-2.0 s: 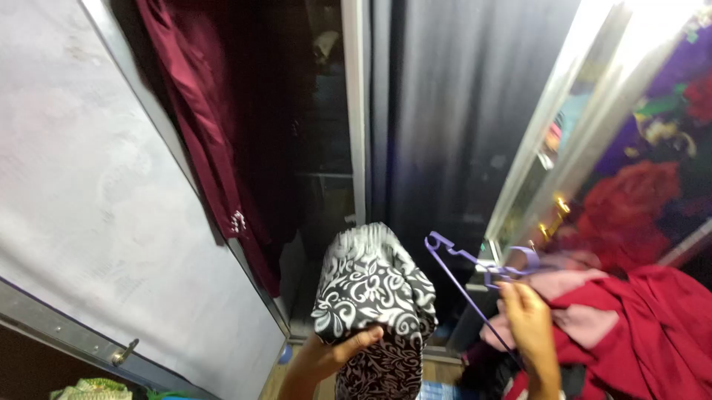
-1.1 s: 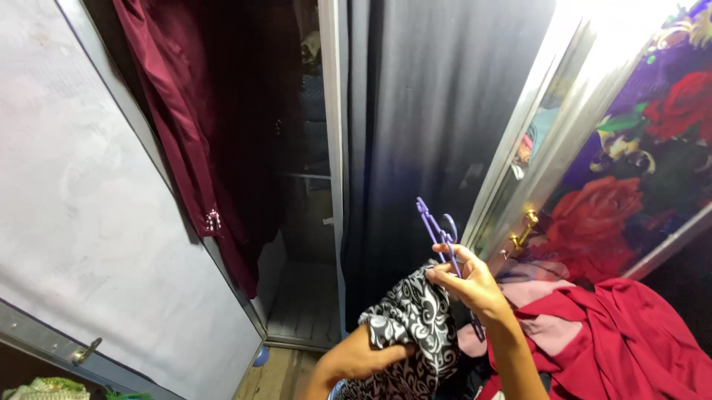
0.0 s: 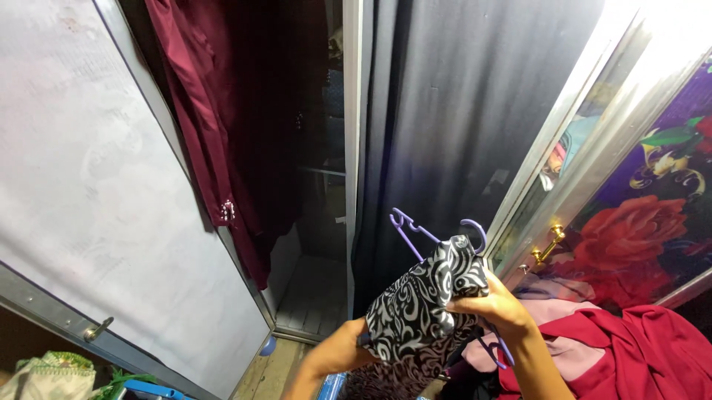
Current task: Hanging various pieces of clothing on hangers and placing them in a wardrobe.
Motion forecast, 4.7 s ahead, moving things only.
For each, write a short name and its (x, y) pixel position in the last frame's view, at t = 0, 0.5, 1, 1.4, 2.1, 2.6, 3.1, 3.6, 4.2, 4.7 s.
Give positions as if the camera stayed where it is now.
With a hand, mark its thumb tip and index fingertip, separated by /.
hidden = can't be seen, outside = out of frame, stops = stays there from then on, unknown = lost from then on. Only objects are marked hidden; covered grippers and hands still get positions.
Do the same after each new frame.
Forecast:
black and white patterned pants: (421, 317) (415, 330) (429, 348) (419, 337) (419, 311) (434, 310) (423, 320) (436, 310) (422, 315) (399, 322)
purple plastic hanger: (439, 247) (421, 263) (443, 275) (462, 260) (464, 227) (386, 241) (413, 224) (419, 223) (438, 302) (424, 288)
left hand: (386, 360)/(390, 334) (404, 281)/(409, 238) (433, 338)/(424, 314) (437, 293)/(436, 282) (441, 271)/(441, 251) (394, 262)/(385, 266) (425, 269)/(425, 275) (383, 237)/(395, 221) (402, 308)/(415, 293) (403, 275)/(401, 270)
right hand: (452, 304)/(447, 275) (447, 328)/(430, 299) (452, 333)/(439, 282) (496, 316)/(465, 253) (441, 307)/(433, 287) (466, 279)/(438, 281) (442, 294)/(434, 276) (457, 291)/(448, 281) (444, 286)/(443, 263) (441, 298)/(440, 299)

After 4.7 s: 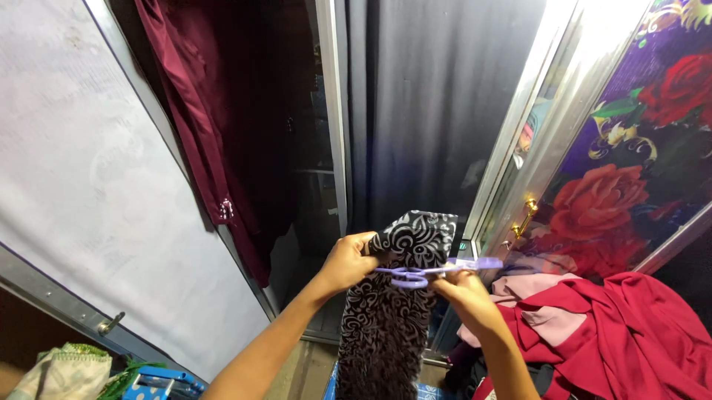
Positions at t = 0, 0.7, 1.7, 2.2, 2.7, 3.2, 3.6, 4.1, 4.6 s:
black and white patterned pants: (392, 306) (362, 302) (360, 272) (384, 302) (338, 242) (382, 281) (355, 290) (331, 298) (300, 293)
purple plastic hanger: (414, 272) (388, 269) (381, 297) (399, 181) (356, 152) (352, 169) (364, 170) (309, 198) (273, 188)
left hand: (391, 258)/(390, 254) (364, 247)/(366, 243) (322, 171)/(304, 133) (268, 153)/(267, 156) (413, 234)/(403, 232) (337, 218)/(315, 206) (313, 202)/(320, 204) (256, 210)/(270, 188) (235, 202)/(248, 196)
right hand: (433, 284)/(433, 286) (398, 281)/(380, 265) (405, 306)/(397, 300) (420, 174)/(414, 167) (372, 140)/(373, 138) (371, 153)/(373, 148) (383, 155)/(383, 152) (337, 178)/(341, 179) (302, 171)/(303, 171)

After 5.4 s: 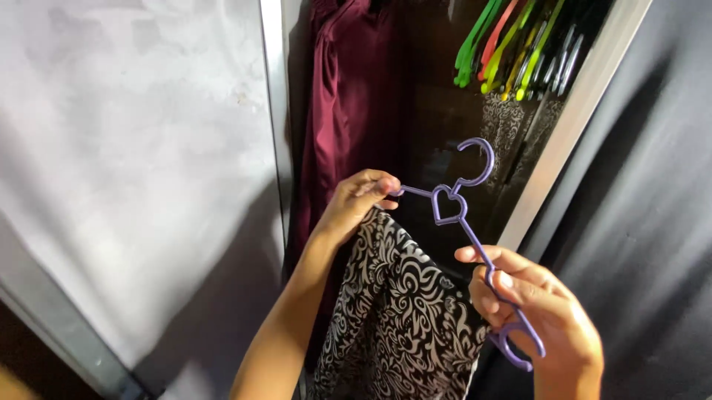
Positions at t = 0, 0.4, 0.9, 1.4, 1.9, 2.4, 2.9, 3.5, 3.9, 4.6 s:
black and white patterned pants: (400, 317) (399, 279) (386, 164) (382, 160) (382, 175) (372, 182) (356, 193) stops
purple plastic hanger: (447, 206) (384, 123) outside outside outside outside outside hidden hidden hidden
left hand: (385, 183)/(395, 181) (358, 138)/(371, 132) (324, 53)/(317, 28) (330, 29)/outside (335, 38)/outside (333, 51)/(324, 9) (345, 113)/(344, 91) (374, 233)/(356, 210) (400, 310)/(378, 268) outside
right hand: (501, 275)/(461, 258) (390, 165)/(389, 161) (339, 19)/(339, 14) outside (372, 37)/(382, 25) (366, 12)/(359, 11) (412, 135)/(422, 120) (423, 249)/(419, 239) (424, 308)/(446, 291) outside

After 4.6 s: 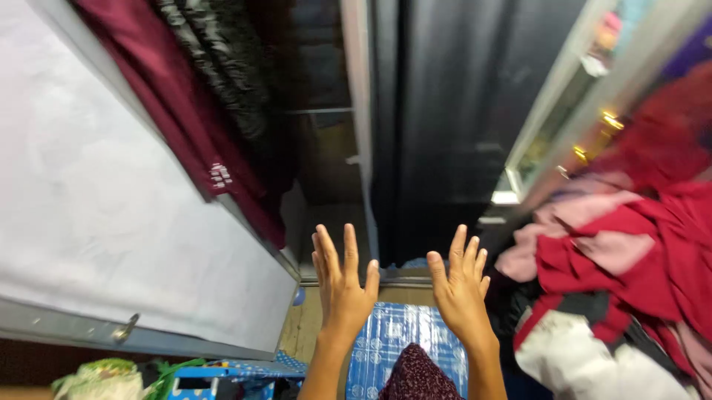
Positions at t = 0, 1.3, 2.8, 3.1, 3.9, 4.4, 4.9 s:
red dress with pink collar: hidden outside (701, 255) (710, 272) (535, 328) (483, 327) (450, 301)
left hand: (375, 263)/(347, 225) (679, 304)/(656, 266) (599, 159)/(583, 142) (531, 237)/(514, 227) (337, 341)/(325, 328) (439, 238)/(429, 220) (408, 210)/(408, 199)
right hand: (437, 254)/(466, 228) outside outside outside (544, 217)/(522, 207) (499, 232)/(484, 198) (469, 234)/(459, 228)

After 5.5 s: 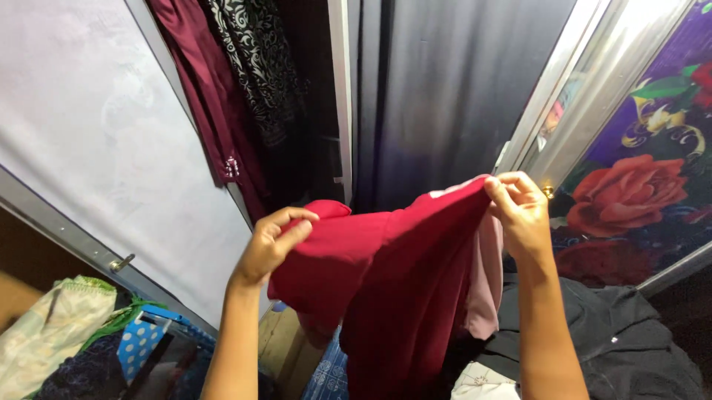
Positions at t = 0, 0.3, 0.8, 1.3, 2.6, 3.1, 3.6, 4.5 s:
red dress with pink collar: (406, 278) (431, 272) (432, 263) (405, 276) (397, 296) (411, 305) (435, 274) (425, 271)
left hand: (309, 229)/(319, 223) (349, 282)/(359, 258) (405, 215)/(420, 206) (403, 197)/(399, 199) (336, 214)/(352, 225) (378, 274)/(377, 247) (348, 150)/(360, 141) (339, 150)/(345, 157)
right hand: (490, 183)/(488, 185) (479, 172)/(478, 173) (493, 144)/(490, 141) (457, 224)/(448, 216) (455, 255)/(449, 253) (416, 210)/(427, 212) (491, 250)/(483, 213) (524, 147)/(507, 168)

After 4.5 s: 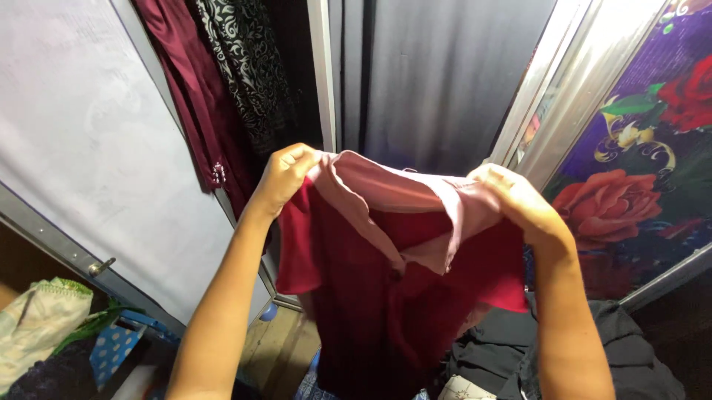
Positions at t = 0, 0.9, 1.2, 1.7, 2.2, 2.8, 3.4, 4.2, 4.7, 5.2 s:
red dress with pink collar: (395, 278) (405, 259) (392, 295) (388, 305) (395, 310) (370, 318) (286, 261) (212, 146) (213, 78) (221, 40)
left hand: (315, 155)/(322, 163) (322, 123)/(325, 140) (321, 208)/(324, 218) (323, 240)/(331, 245) (332, 243)/(333, 248) (309, 259)/(317, 265) (237, 209)/(246, 217) (220, 81)/(229, 84) outside outside
right hand: (492, 158)/(477, 178) (541, 194)/(530, 175) (477, 241)/(461, 234) (452, 247)/(440, 249) (477, 255)/(472, 252) (442, 245)/(436, 248) (360, 205)/(354, 210) (246, 58)/(255, 43) outside outside

